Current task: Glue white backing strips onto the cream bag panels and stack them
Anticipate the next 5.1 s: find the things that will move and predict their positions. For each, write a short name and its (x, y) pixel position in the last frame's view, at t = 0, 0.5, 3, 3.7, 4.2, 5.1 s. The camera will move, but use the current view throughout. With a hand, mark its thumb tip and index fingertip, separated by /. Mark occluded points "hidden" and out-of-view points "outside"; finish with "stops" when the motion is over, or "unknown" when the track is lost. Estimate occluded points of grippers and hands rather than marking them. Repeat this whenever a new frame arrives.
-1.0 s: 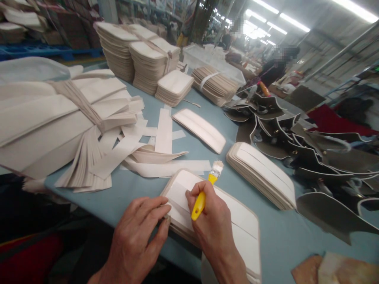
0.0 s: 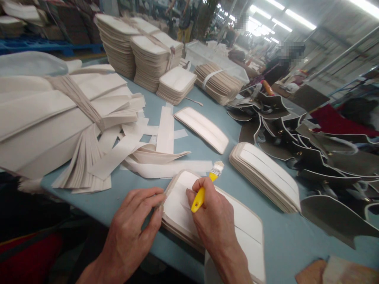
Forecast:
yellow-handled glue brush: (207, 186) (206, 186) (286, 240) (302, 252) (252, 258) (251, 252)
white backing strip: (184, 209) (188, 203) (238, 224) (247, 233) (280, 259) (248, 239)
left hand: (159, 205)/(167, 200) (175, 189)/(181, 189) unknown
right hand: (192, 192)/(194, 193) (192, 192)/(192, 191) (267, 234)/(266, 237) (273, 237)/(276, 242) (229, 260)/(239, 260) (217, 256)/(239, 248)

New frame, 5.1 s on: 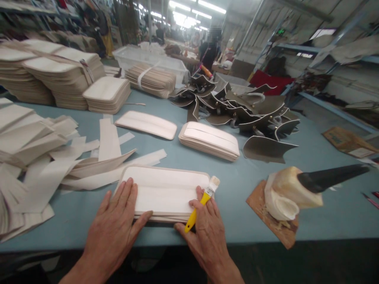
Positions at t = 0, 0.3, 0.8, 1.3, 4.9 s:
yellow-handled glue brush: (202, 204) (219, 206) (233, 218) (235, 211) hidden
white backing strip: (166, 192) (170, 196) (172, 197) (172, 197) hidden
left hand: (146, 216)/(138, 183) (142, 215)/(131, 184) (166, 222)/(162, 193) (169, 246)/(177, 231) (125, 229)/(158, 179)
right hand: (181, 221)/(189, 205) (194, 218)/(205, 206) (212, 219)/(217, 214) (213, 212)/(219, 207) unknown

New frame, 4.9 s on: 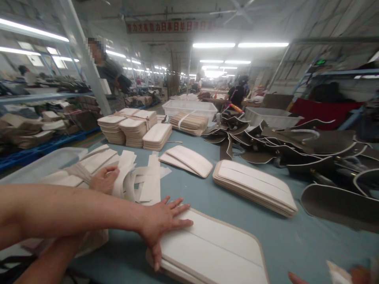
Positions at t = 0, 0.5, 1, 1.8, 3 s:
left hand: (164, 281)/(195, 224) outside/(196, 246) (188, 222)/(208, 200) unknown

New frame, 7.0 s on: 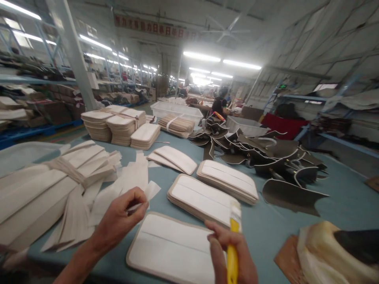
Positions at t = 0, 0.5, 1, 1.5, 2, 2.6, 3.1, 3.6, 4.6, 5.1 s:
yellow-handled glue brush: (233, 245) (164, 213) (154, 229) (218, 264) (173, 236) (168, 238) (228, 257) (248, 266) (160, 243) (230, 268)
white backing strip: (146, 196) (141, 229) (124, 250) outside (151, 273) (148, 266) (148, 273) outside outside (144, 282)
left hand: (147, 207)/(141, 211) (140, 242)/(140, 236) (133, 253)/(126, 263) outside (132, 275)/(138, 278) (132, 268)/(137, 271) (131, 282)/(134, 280) outside (125, 282)/outside (132, 283)/outside
right hand: (215, 236)/(218, 247) (148, 218)/(155, 220) (138, 238)/(137, 245) (205, 258)/(200, 259) (177, 223)/(171, 235) (168, 229)/(163, 239) (226, 245)/(222, 256) (244, 252)/(242, 266) (160, 238)/(156, 244) (226, 261)/(224, 269)

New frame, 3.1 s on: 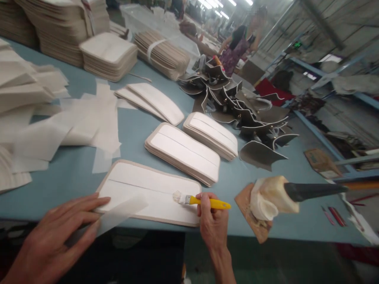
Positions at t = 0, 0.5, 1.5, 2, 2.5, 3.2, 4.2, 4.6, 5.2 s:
yellow-handled glue brush: (202, 201) (218, 207) (128, 194) (202, 210) (220, 206) (189, 197) (214, 229) (152, 242) (178, 239)
white backing strip: (115, 216) (106, 230) (111, 228) (110, 225) (114, 223) (109, 224) (105, 242) outside (137, 267)
left hand: (94, 227)/(97, 225) (87, 230)/(84, 238) (83, 229)/(86, 237) (94, 228)/(91, 232) (95, 227)/(90, 233) (94, 227)/(90, 232) (90, 244)/(87, 262) (121, 264)/(113, 280) (127, 275)/(127, 281)
right hand: (203, 193)/(196, 200) (219, 198)/(212, 206) (128, 190)/(124, 195) (200, 206)/(196, 209) (216, 199)/(210, 201) (190, 190)/(186, 195) (207, 224)/(199, 220) (132, 255)/(133, 256) (143, 274)/(160, 257)

